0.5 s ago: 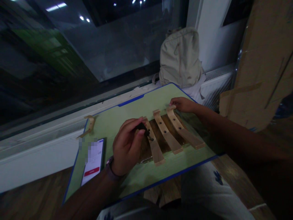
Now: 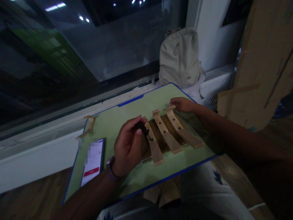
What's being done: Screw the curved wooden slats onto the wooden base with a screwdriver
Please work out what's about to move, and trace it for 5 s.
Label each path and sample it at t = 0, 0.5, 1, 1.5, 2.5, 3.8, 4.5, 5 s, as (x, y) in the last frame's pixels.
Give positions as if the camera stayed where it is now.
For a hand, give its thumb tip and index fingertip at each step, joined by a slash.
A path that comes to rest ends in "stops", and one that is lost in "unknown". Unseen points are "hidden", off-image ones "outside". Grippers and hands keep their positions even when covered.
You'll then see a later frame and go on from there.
left hand: (142, 132)/(140, 117) (144, 134)/(141, 121) (145, 135)/(142, 125) (142, 132)/(140, 123) (140, 132)/(139, 117) (139, 133)/(140, 120) (139, 131)/(140, 121) (139, 132)/(138, 117)

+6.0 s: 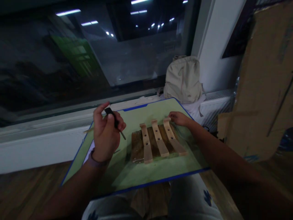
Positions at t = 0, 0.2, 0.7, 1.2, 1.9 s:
black-handled screwdriver: (114, 121) (117, 121) (126, 131) hidden hidden
left hand: (117, 115)/(111, 106) (120, 120)/(119, 114) (129, 131)/(128, 127) (123, 132)/(122, 122) (124, 125)/(128, 122)
right hand: (168, 117)/(170, 120) (168, 118)/(170, 120) (169, 113)/(171, 116) (98, 128)/(94, 123) (82, 132)/(83, 128)

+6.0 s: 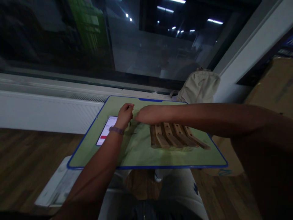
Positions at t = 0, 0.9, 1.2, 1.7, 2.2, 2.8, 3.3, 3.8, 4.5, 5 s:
black-handled screwdriver: (130, 116) (129, 114) (131, 116) (134, 119) (137, 121) stops
small dark screw: hidden (134, 134) (134, 134) (134, 134) (134, 134) (133, 128) (133, 122) (130, 118) (128, 117) (132, 122)
left hand: (133, 106)/(134, 106) (127, 101)/(131, 104) (137, 111)/(139, 111) (138, 121)/(145, 118) (139, 124)/(140, 121) (133, 126)/(134, 127) (133, 122)/(133, 123) (130, 119)/(129, 119) (128, 119)/(126, 120) (133, 122)/(132, 123)
right hand: (143, 118)/(143, 120) (160, 109)/(158, 110) (167, 109)/(167, 111) (224, 131)/(222, 130) (244, 158)/(242, 156) (206, 142)/(207, 142) (201, 142)/(203, 140) (200, 145)/(202, 141) unknown

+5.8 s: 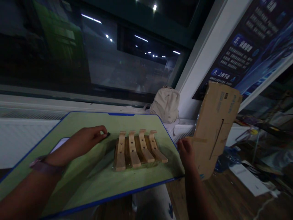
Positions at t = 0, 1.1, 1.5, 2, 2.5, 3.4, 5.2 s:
curved wooden slat: (121, 152) (121, 152) (121, 153) (123, 157) stops
small dark screw: hidden (159, 127) (121, 135) hidden hidden hidden hidden
left hand: (107, 135)/(106, 137) (112, 141)/(112, 138) (117, 147)/(117, 143) (120, 150)/(121, 146) (122, 149)/(123, 144) (122, 149)/(124, 139) (124, 147)/(126, 134)
right hand: (179, 141)/(180, 143) (162, 127)/(159, 126) (127, 141)/(125, 141) unknown

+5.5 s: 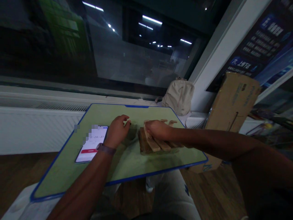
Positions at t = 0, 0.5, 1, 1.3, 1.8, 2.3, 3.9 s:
curved wooden slat: (151, 139) (150, 139) (154, 140) (154, 140) (154, 140) (152, 140) (143, 138)
small dark screw: (127, 122) (133, 138) (142, 128) (149, 119) (175, 122) hidden hidden
left hand: (129, 122)/(129, 119) (125, 130)/(124, 129) (132, 134)/(133, 135) (149, 120)/(148, 119) (172, 121)/(170, 118) (148, 141)/(148, 138) (127, 117)/(130, 123)
right hand: (149, 129)/(148, 130) (150, 131)/(150, 130) (184, 130)/(181, 128) (181, 131)/(179, 129) (182, 123)/(177, 120) (158, 132)/(154, 134) unknown

